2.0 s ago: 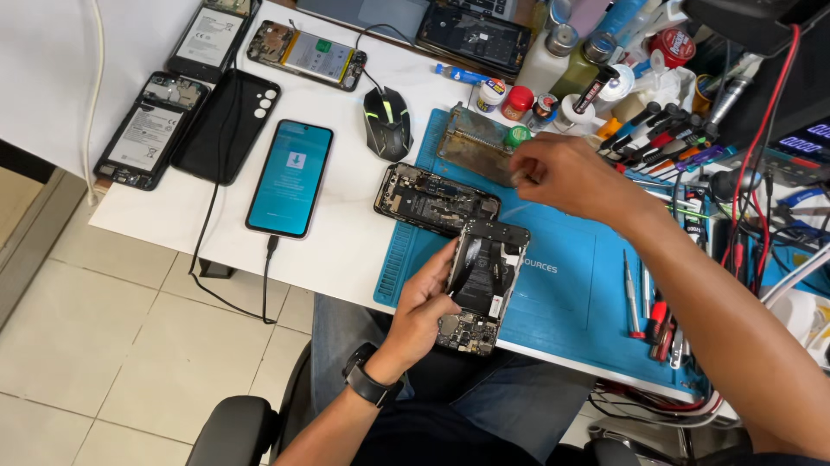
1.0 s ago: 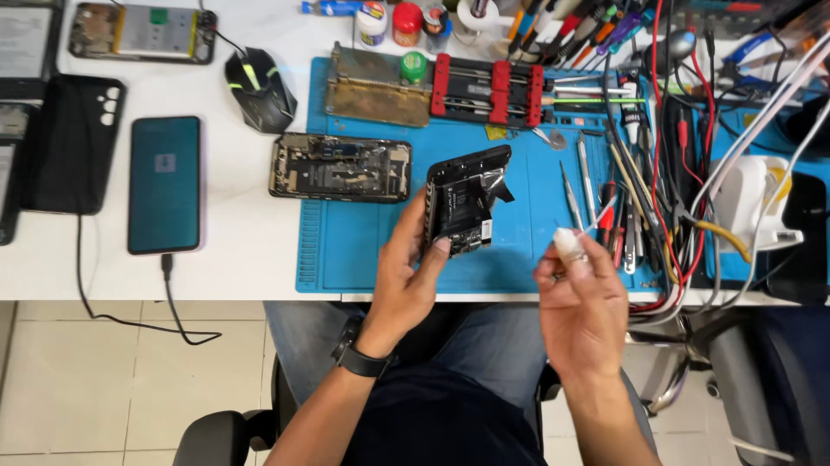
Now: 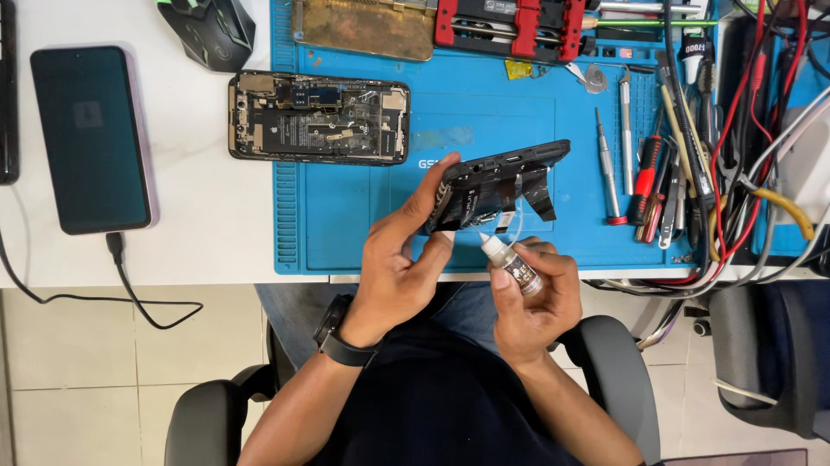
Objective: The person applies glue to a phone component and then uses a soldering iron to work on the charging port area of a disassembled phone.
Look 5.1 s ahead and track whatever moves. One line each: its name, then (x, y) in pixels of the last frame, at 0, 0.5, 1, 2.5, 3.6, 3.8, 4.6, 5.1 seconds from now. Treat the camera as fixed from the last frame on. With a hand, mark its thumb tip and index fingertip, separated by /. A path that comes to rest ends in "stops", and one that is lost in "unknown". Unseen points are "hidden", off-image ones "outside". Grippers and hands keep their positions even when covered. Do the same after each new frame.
black disassembled phone with loose flex cables: (493, 185) (506, 170) (508, 174) (508, 175) (506, 169) (509, 171) (511, 174) (500, 166)
small needle-tip glue bottle: (512, 265) (539, 251) (507, 298) (462, 323) (513, 263) (510, 259) (509, 259) (646, 251)
left hand: (440, 229)/(445, 162) (467, 217)/(462, 152) (469, 216)/(460, 150) (465, 222)/(465, 155) (460, 227)/(453, 157) (462, 228)/(455, 162) (461, 226)/(458, 161) (465, 224)/(447, 155)
right hand: (495, 267)/(515, 253) (534, 267)/(541, 232) (476, 267)/(491, 279) (438, 301)/(465, 286) (496, 273)/(519, 248) (491, 270)/(516, 245) (492, 264)/(515, 241) (659, 265)/(613, 245)

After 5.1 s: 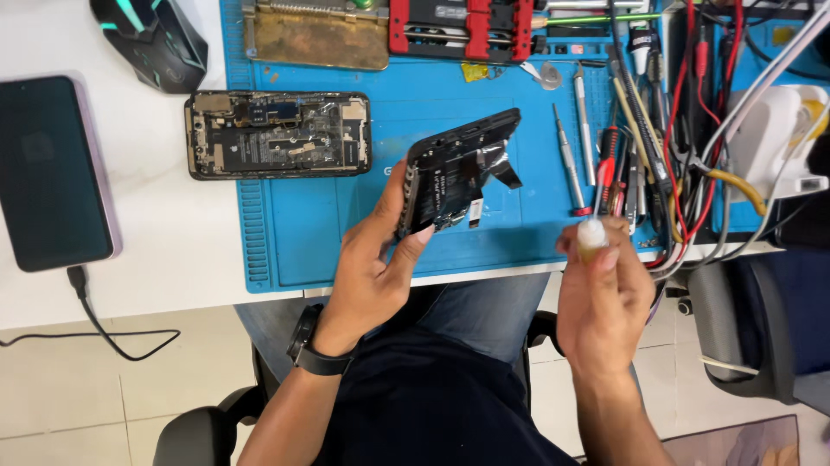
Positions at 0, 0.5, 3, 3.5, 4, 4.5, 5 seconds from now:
black disassembled phone with loose flex cables: (454, 172) (439, 174) (427, 177) (445, 170) (452, 185) (441, 187) (436, 188)
small needle-tip glue bottle: (591, 242) (567, 87) (548, 94) stops
left hand: (426, 231)/(401, 166) (424, 233)/(395, 165) (413, 231)/(381, 153) (423, 225)/(398, 147) (429, 235)/(407, 159) (428, 240)/(400, 165) (427, 242)/(393, 167)
right hand: (612, 254)/(571, 238) (549, 101)/(565, 87) unknown

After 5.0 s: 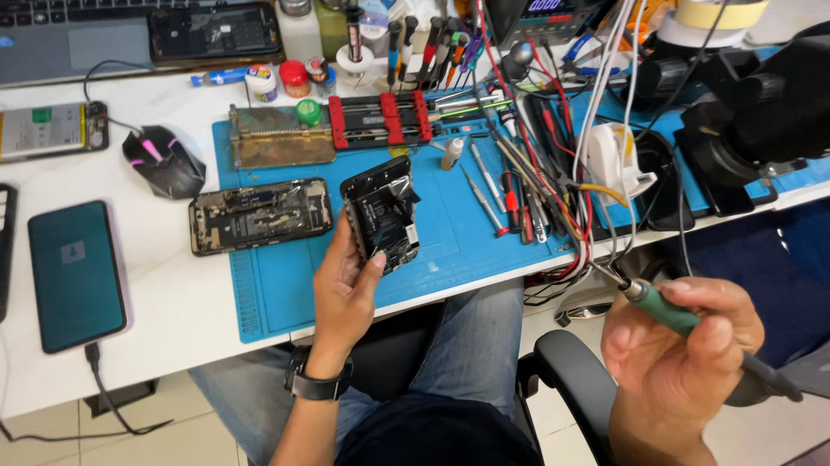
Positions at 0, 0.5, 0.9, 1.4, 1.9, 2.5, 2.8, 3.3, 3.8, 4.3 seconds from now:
black disassembled phone with loose flex cables: (381, 216) (397, 217) (402, 218) (402, 216) (403, 214) (298, 220) (311, 217) (323, 216) (325, 217) (334, 214)
green and black soldering iron: (700, 334) (528, 282) (497, 268) (486, 270) (485, 268) (503, 237) (467, 215) (461, 203) (458, 203) (518, 218)
left hand: (381, 256)/(348, 207) (383, 261)/(362, 216) (383, 261)/(366, 216) (382, 261)/(361, 218) (383, 258)/(361, 217) (334, 262)/(270, 229) (337, 262)/(276, 228) (342, 266)/(284, 232) (342, 265)/(287, 231) (347, 260)/(298, 224)
right hand: (704, 328)/(671, 295) (475, 266)/(475, 267) (454, 251)/(453, 259) (446, 256)/(448, 263) (445, 254)/(446, 264) (474, 219)/(482, 209) (432, 185)/(430, 165) (429, 177)/(427, 159) (425, 179)/(423, 160) (483, 199)/(476, 192)

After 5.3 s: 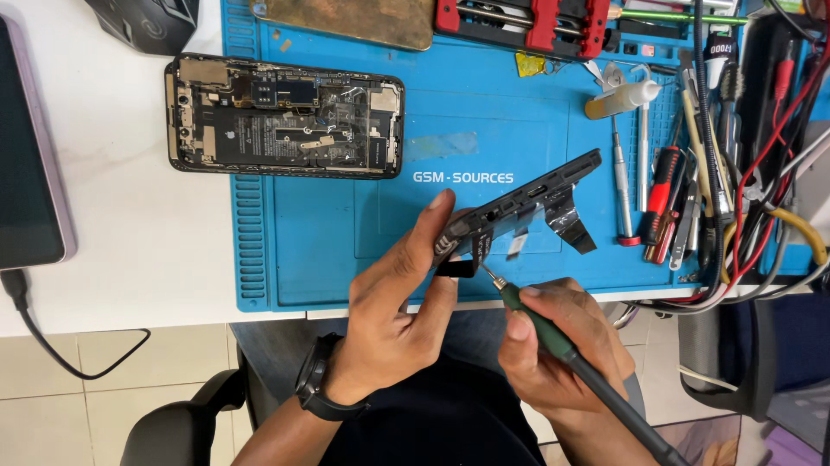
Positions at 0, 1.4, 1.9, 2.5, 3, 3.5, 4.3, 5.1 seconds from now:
green and black soldering iron: (584, 369) (589, 359) (589, 358) (590, 361) (587, 366) (586, 366) (587, 362) (593, 353)
right hand: (517, 321)/(532, 296) (524, 308)/(539, 289) (519, 304)/(537, 290) (515, 304)/(533, 287) (510, 305)/(534, 289) (510, 305)/(530, 287) (510, 305)/(529, 287) (514, 295)/(527, 282)

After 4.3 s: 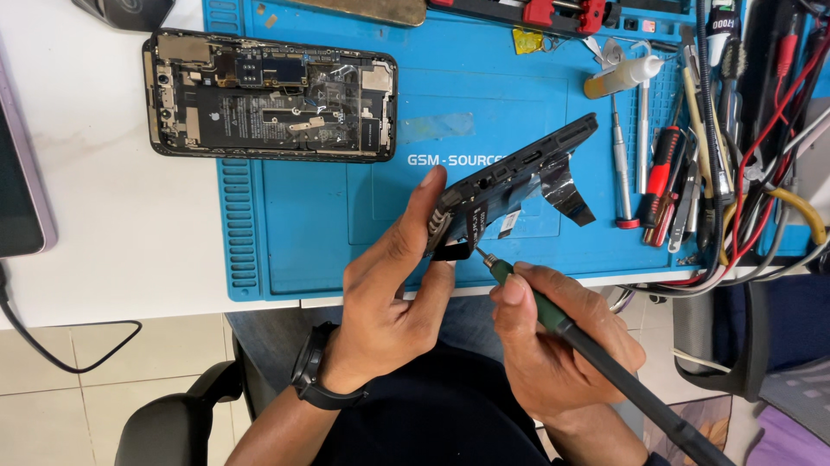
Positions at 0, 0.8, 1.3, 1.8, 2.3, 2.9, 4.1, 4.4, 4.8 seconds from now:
green and black soldering iron: (587, 347) (593, 338) (594, 337) (598, 338) (602, 333) (602, 334) (571, 364) (555, 368) (545, 374)
right hand: (508, 290)/(528, 272) (512, 281)/(525, 267) (514, 278)/(526, 266) (519, 280)/(527, 267) (521, 275)/(525, 262) (521, 275)/(527, 263) (510, 312)/(520, 284) (495, 311)/(502, 282) (487, 309)/(489, 289)

